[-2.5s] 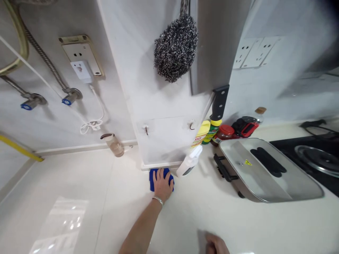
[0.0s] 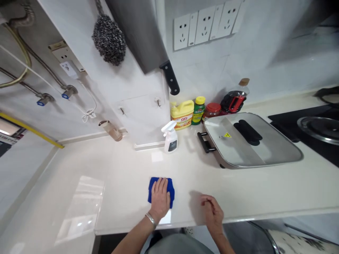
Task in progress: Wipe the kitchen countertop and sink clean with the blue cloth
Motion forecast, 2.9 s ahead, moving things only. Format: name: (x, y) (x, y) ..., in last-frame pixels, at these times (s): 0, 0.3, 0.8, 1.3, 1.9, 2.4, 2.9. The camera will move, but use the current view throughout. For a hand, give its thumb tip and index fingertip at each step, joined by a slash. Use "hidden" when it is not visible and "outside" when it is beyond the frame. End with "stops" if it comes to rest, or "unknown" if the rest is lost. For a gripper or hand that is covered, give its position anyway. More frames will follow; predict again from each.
blue cloth: (161, 191) (201, 208) (200, 214) (136, 224) (100, 228) (122, 225) (191, 212)
left hand: (167, 193)/(168, 180) (215, 219)/(214, 200) (217, 236)/(213, 211) (148, 240)/(145, 217) (105, 241)/(108, 220) (131, 234)/(135, 216) (200, 230)/(209, 213)
right hand: (206, 200)/(202, 198) (246, 203)/(241, 200) (234, 201)/(230, 199) (209, 203)/(206, 202) (209, 203)/(206, 201) (211, 205)/(208, 205) (259, 224)/(252, 222)

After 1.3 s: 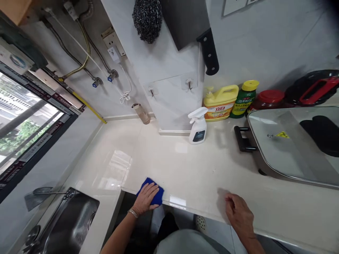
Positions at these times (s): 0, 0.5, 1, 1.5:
blue cloth: (150, 192) (125, 185) (140, 188) (204, 201)
left hand: (158, 207)/(159, 189) (127, 194)/(131, 181) (146, 198)/(151, 186) (211, 220)/(225, 209)
right hand: (228, 201)/(225, 199) (228, 201)/(225, 198) (230, 202)/(226, 201) (295, 244)/(284, 238)

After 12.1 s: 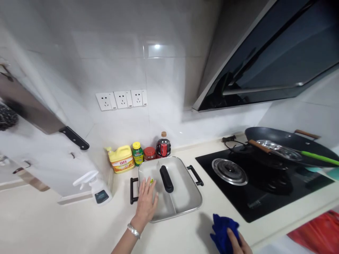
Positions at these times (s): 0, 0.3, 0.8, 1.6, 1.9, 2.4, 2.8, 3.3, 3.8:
blue cloth: (201, 222) (191, 201) (185, 187) (181, 176) (191, 198) (174, 164) (177, 161) (191, 184) (193, 173)
left hand: (154, 193)/(155, 181) (159, 189)/(158, 177) stops

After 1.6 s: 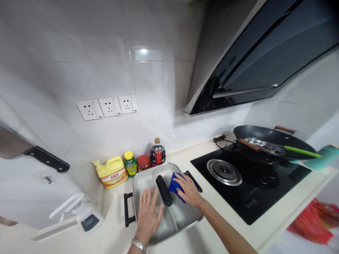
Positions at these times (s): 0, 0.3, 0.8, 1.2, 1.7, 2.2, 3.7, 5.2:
blue cloth: (179, 186) (192, 211) (170, 173) (173, 169) (190, 194) (190, 181) (171, 230) (139, 185)
left hand: (160, 206)/(157, 190) (160, 206)/(157, 191) (160, 207)/(157, 191) (158, 205)/(156, 190) (159, 204)/(155, 189) (158, 205)/(157, 190) (153, 204)/(155, 193) (129, 213)/(129, 197)
right hand: (177, 190)/(172, 181) (193, 216)/(182, 205) (164, 174)/(166, 167) (169, 169)/(171, 163) (188, 195)/(189, 186) (185, 176)/(189, 173) (162, 243)/(162, 218) (133, 193)/(133, 181)

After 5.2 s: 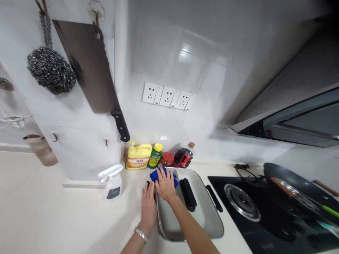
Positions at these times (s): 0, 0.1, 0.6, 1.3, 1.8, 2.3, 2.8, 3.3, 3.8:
blue cloth: (164, 177) (163, 182) (169, 215) (155, 198) (153, 185) (153, 190) (194, 230) (202, 202) (192, 176)
left hand: (150, 198)/(153, 184) (150, 197)/(152, 184) (150, 193)/(153, 186) (136, 204)/(145, 199) (139, 203)/(150, 201) (141, 202)/(147, 202) (156, 193)/(155, 182) (183, 206)/(181, 190) (182, 206)/(180, 190)
right hand: (157, 181)/(158, 170) (156, 187)/(156, 175) (162, 224)/(160, 205) (145, 206)/(144, 193) (141, 188)/(143, 183) (145, 195)/(144, 185) (188, 235)/(185, 219) (207, 199)/(203, 190) (190, 170)/(190, 166)

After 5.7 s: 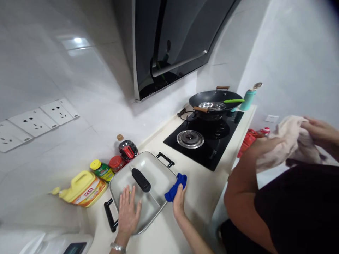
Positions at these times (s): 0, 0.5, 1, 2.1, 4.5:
blue cloth: (176, 188) (153, 229) outside (108, 205) outside
left hand: (139, 201)/(134, 187) (137, 205)/(134, 192) outside outside outside

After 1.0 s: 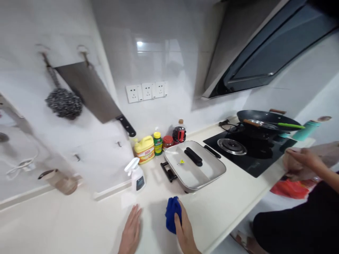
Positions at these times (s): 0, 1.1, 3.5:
blue cloth: (173, 214) (154, 167) (87, 198)
left hand: (138, 223)/(141, 210) (107, 244)/(109, 227) outside
right hand: (176, 215)/(176, 202) (150, 174)/(149, 166) (81, 210)/(84, 197)

